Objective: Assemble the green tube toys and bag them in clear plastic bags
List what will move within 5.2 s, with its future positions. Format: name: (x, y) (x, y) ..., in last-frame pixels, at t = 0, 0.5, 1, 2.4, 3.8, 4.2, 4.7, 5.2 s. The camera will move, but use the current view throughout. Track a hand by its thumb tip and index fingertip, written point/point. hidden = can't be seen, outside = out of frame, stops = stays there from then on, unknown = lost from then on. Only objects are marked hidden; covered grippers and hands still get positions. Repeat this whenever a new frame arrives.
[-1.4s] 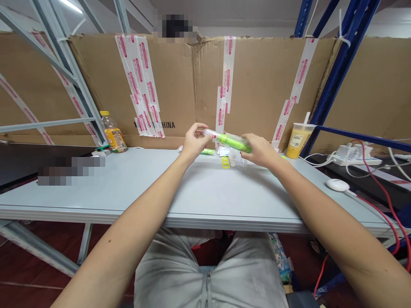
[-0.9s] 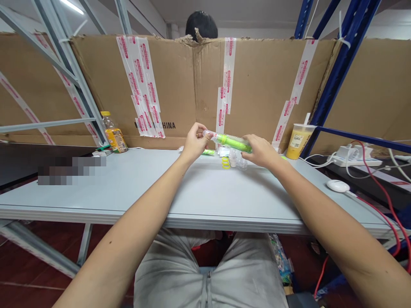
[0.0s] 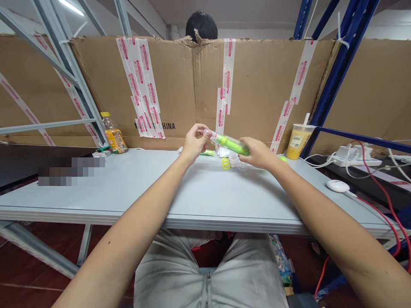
green tube toy in clear plastic bag: (232, 145) (232, 144) (233, 146) (243, 162) (244, 171) (241, 176) (242, 181) (239, 180)
left hand: (214, 131)/(207, 130) (216, 134)/(208, 130) (218, 134)/(209, 130) (223, 137)/(217, 135) (230, 142)/(229, 144) (231, 146)/(229, 143) (232, 149)/(221, 138) (231, 146)/(226, 150)
right hand: (240, 155)/(237, 144) (240, 155)/(237, 143) (240, 158)/(240, 149) (233, 164)/(234, 155) (225, 157)/(229, 150) (231, 144)/(230, 149) (237, 148)/(238, 151) (238, 148)/(239, 150)

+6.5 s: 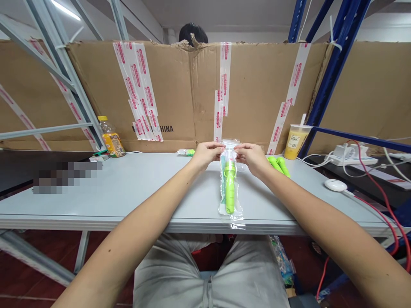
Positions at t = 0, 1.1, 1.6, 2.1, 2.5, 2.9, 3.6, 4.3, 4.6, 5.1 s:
green tube toy in clear plastic bag: (230, 181) (233, 180) (230, 181) (233, 179) (230, 179) (233, 179) (223, 165) (195, 144) stops
left hand: (227, 149)/(226, 147) (226, 149)/(229, 147) (222, 152)/(226, 153) (221, 150)/(224, 151) (228, 145)/(220, 148) (228, 144)/(229, 151) (208, 133)/(210, 137) (176, 139)/(179, 141) (181, 144)/(182, 143) (195, 154)/(194, 156)
right hand: (235, 151)/(235, 149) (236, 149)/(236, 147) (239, 152)/(236, 151) (229, 149)/(228, 152) (233, 148)/(236, 153) (234, 148)/(238, 154) (234, 149)/(236, 150) (235, 153)/(236, 151) (233, 154)/(234, 153) (245, 146)/(246, 147)

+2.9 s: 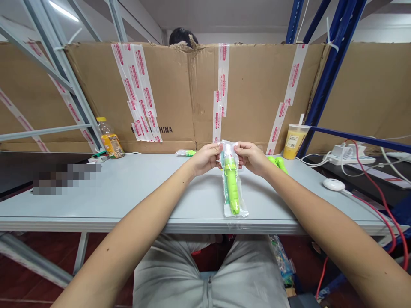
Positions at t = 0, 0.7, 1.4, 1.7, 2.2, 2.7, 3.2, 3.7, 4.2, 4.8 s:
green tube toy in clear plastic bag: (231, 180) (223, 165) (195, 144) (195, 147) stops
green tube toy body: (272, 162) (272, 162) (272, 162) (272, 162) (272, 162) (272, 162) (272, 162) (269, 170) (258, 169) (252, 166)
small yellow ring: hidden hidden (224, 166) (224, 166) (224, 166) (224, 166) (224, 166) (227, 164) (225, 163) (225, 153)
left hand: (226, 145)/(228, 152) (207, 134)/(209, 137) (175, 140)/(178, 142) (181, 145)/(182, 144) (195, 154)/(194, 156) (209, 160)/(207, 165) (226, 170)/(225, 169) (224, 168)/(223, 171) (223, 163)/(222, 166) (227, 149)/(223, 152)
right hand: (233, 148)/(237, 155) (233, 150)/(235, 150) (234, 154)/(235, 151) (232, 155)/(233, 153) (244, 147)/(245, 147) (258, 157)/(258, 156) (255, 159)/(254, 157) (258, 164)/(258, 161) (251, 169)/(255, 167) (238, 163)/(232, 152)

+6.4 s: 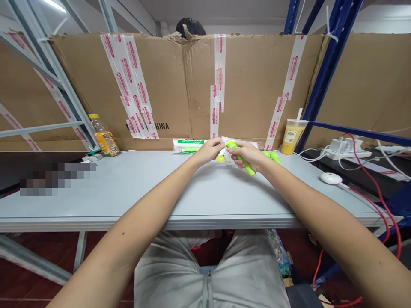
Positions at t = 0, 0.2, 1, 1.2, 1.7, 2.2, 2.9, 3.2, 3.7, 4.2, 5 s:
green tube toy body: (241, 158) (241, 155) (243, 159) (246, 160) (246, 155) (246, 158) (246, 163) (247, 152) (242, 159) (242, 157) (241, 163)
small yellow ring: (226, 145) (227, 140) (231, 146) (230, 150) (231, 144) (231, 144) (228, 155) (238, 139) (230, 147) (234, 143) (232, 152)
left hand: (228, 143)/(222, 149) (228, 139)/(223, 146) (226, 151)/(228, 147) (226, 151)/(231, 150) (225, 150)/(230, 152) (225, 145)/(233, 146) (223, 152)/(234, 155) (223, 145)/(232, 144) (230, 149)/(226, 154) (232, 148)/(227, 146) (235, 152)/(227, 153)
right hand: (224, 151)/(229, 149) (227, 148)/(233, 145) (226, 154)/(231, 148) (228, 161)/(232, 152) (232, 152)/(229, 137) (232, 143)/(234, 148) (233, 162)/(238, 169) (245, 132)/(239, 151) (230, 147)/(234, 156) (237, 134)/(237, 154) (233, 152)/(233, 157)

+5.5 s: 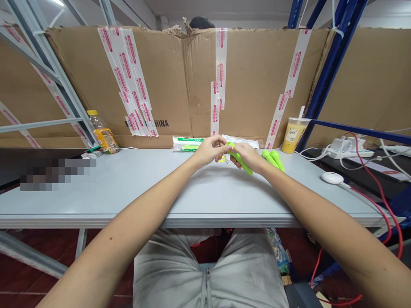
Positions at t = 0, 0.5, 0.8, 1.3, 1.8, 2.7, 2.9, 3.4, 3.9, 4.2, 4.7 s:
left hand: (235, 147)/(228, 147) (233, 147)/(232, 143) (233, 148)/(233, 144) (232, 149)/(234, 143) (231, 145)/(231, 144) (229, 150)/(231, 147) (229, 151)/(233, 146) (224, 152)/(233, 147) (227, 153)/(234, 148) (230, 153)/(234, 149) (235, 148)/(230, 152)

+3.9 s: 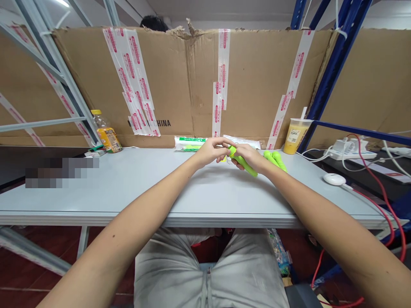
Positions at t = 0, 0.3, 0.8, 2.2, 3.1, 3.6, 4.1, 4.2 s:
green tube toy body: (243, 162) (243, 163) (242, 163) (249, 155) (249, 164) (247, 163) (252, 151) (252, 152)
small yellow ring: (232, 151) (233, 153) (232, 154) (239, 144) (236, 152) (237, 150) (247, 136) (247, 136)
white toy tip with clear cap: hidden hidden (231, 164) (227, 151) (229, 146) (229, 143) (244, 127) (244, 126)
left hand: (229, 153)/(236, 148) (232, 153)/(236, 149) (237, 148)/(232, 152) (226, 152)/(226, 151) (229, 143)/(222, 141) (235, 145)/(228, 139) (238, 162)/(245, 151) (239, 163)/(245, 152)
right hand: (234, 155)/(228, 158) (233, 156)/(226, 160) (232, 155)/(227, 159) (235, 150)/(242, 153) (230, 157)/(235, 160) (231, 154)/(236, 157) (240, 142)/(243, 142) (241, 142)/(243, 143)

